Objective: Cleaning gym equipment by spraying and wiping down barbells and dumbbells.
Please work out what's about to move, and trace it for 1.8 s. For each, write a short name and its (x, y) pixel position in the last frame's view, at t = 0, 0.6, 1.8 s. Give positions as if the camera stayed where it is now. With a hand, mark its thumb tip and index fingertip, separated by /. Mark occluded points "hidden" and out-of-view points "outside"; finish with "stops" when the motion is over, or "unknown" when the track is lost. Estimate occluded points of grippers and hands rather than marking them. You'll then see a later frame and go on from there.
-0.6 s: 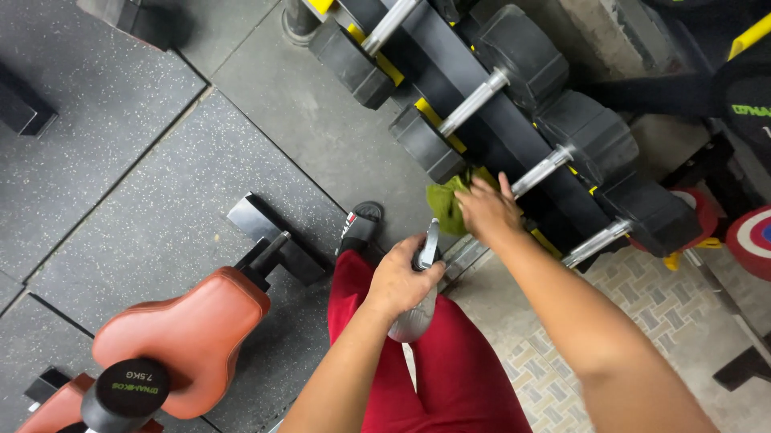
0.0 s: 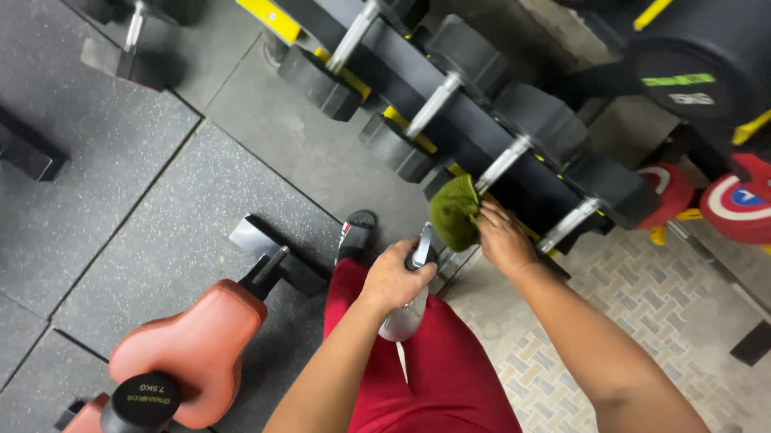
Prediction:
translucent spray bottle: (410, 295) (471, 292) outside
green cleaning cloth: (454, 212) (622, 241) outside
left hand: (433, 269)/(419, 240) (502, 269)/(488, 231) outside
right hand: (484, 230)/(478, 220) (651, 265)/(641, 246) outside

